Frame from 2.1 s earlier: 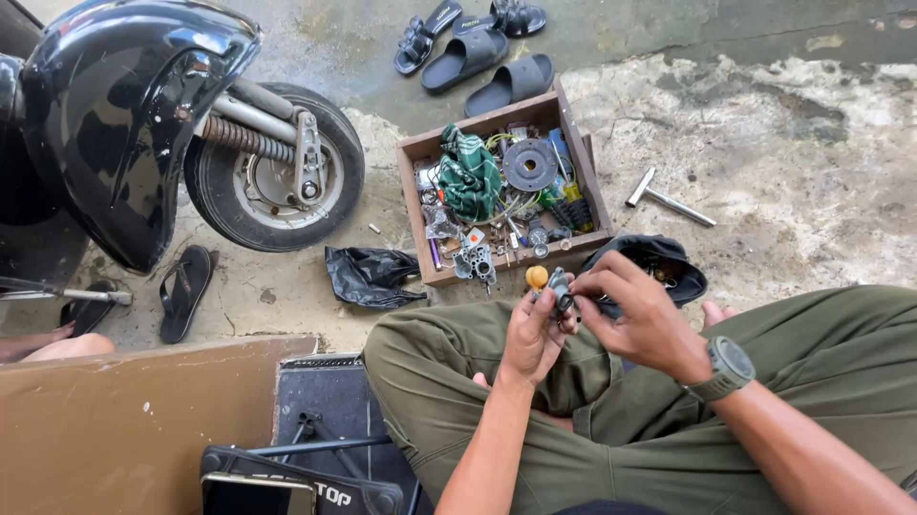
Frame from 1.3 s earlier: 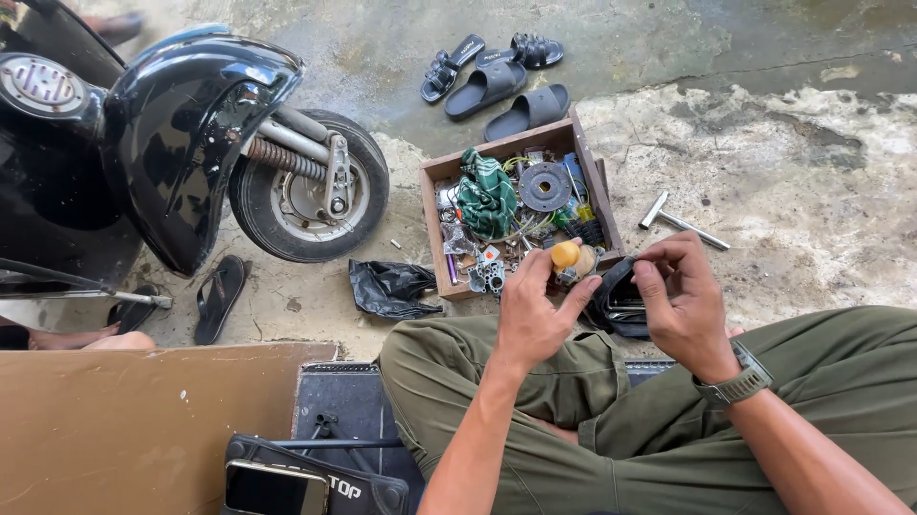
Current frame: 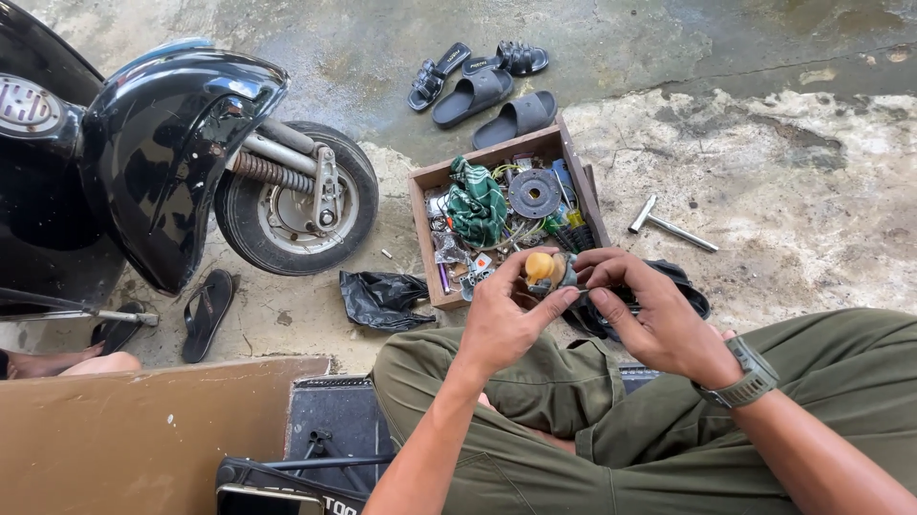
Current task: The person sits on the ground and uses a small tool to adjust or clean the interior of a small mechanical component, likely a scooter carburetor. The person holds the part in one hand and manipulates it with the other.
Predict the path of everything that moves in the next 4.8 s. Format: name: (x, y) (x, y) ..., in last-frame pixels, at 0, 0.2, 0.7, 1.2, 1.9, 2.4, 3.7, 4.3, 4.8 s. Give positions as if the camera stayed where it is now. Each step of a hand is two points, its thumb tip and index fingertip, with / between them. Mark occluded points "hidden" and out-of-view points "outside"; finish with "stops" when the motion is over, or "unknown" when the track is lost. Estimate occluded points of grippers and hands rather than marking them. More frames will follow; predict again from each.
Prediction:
gray carburetor part with yellow float: (550, 270) (539, 271) (525, 266) (531, 278) (535, 285) (532, 279) (539, 289) (553, 305) (551, 309)
thin metal pick tool: (590, 290) (581, 268) (557, 261) (564, 278) (571, 289) (570, 280) (588, 273) (603, 286) (593, 302)
left hand: (573, 292)/(555, 246) (559, 290)/(543, 248) (533, 286)/(531, 247) (538, 291)/(536, 254) (540, 299)/(542, 258) (531, 292)/(534, 255) (543, 308)/(547, 262) (559, 330)/(557, 279) (556, 332)/(552, 283)
right hand: (599, 289)/(594, 284) (600, 268)/(594, 266) (572, 260)/(565, 258) (585, 277)/(577, 277) (586, 287)/(581, 285) (590, 278)/(583, 274) (610, 275)/(592, 266) (614, 286)/(632, 269) (607, 309)/(623, 305)

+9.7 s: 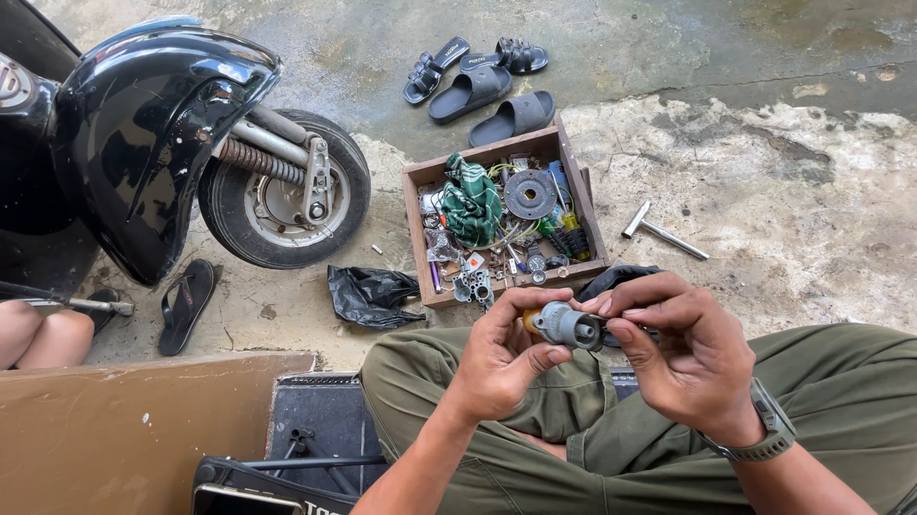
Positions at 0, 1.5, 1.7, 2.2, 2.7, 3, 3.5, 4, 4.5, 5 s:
right hand: (620, 332)/(637, 323) (623, 331)/(645, 333) (623, 332)/(645, 332) (623, 333)/(647, 337) (628, 335)/(652, 339) (628, 337)/(651, 340) (623, 334)/(650, 338) (623, 334)/(650, 335) (625, 340)/(650, 341) (625, 343)/(657, 342)

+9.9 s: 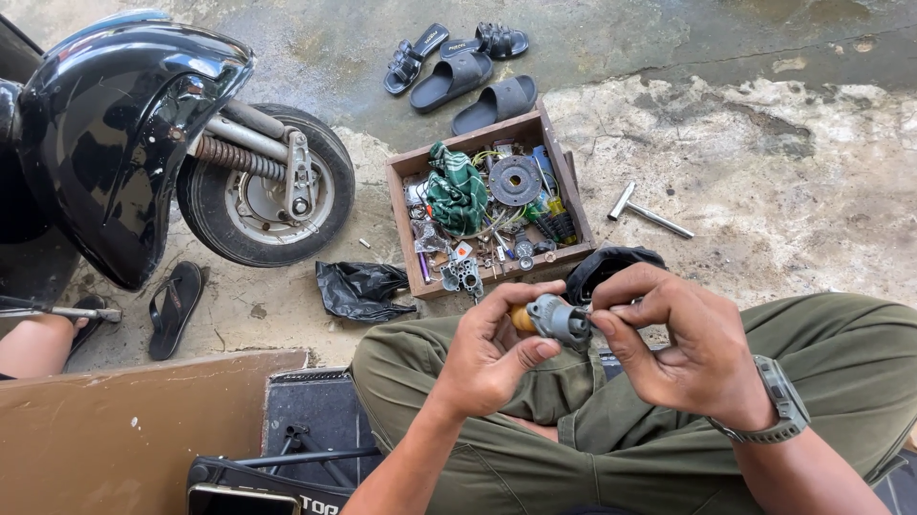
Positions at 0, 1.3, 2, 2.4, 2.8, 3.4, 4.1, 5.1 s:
left hand: (555, 347)/(550, 295) (556, 351)/(549, 295) (555, 351)/(545, 297) (536, 339)/(548, 282) (534, 342)/(549, 286) (545, 345)/(550, 286) (541, 342)/(555, 288) (535, 342)/(555, 292)
right hand: (601, 322)/(626, 325) (601, 334)/(626, 335) (598, 332)/(628, 333) (620, 326)/(642, 322) (610, 334)/(629, 330) (600, 326)/(627, 330) (597, 326)/(633, 334) (599, 334)/(632, 338)

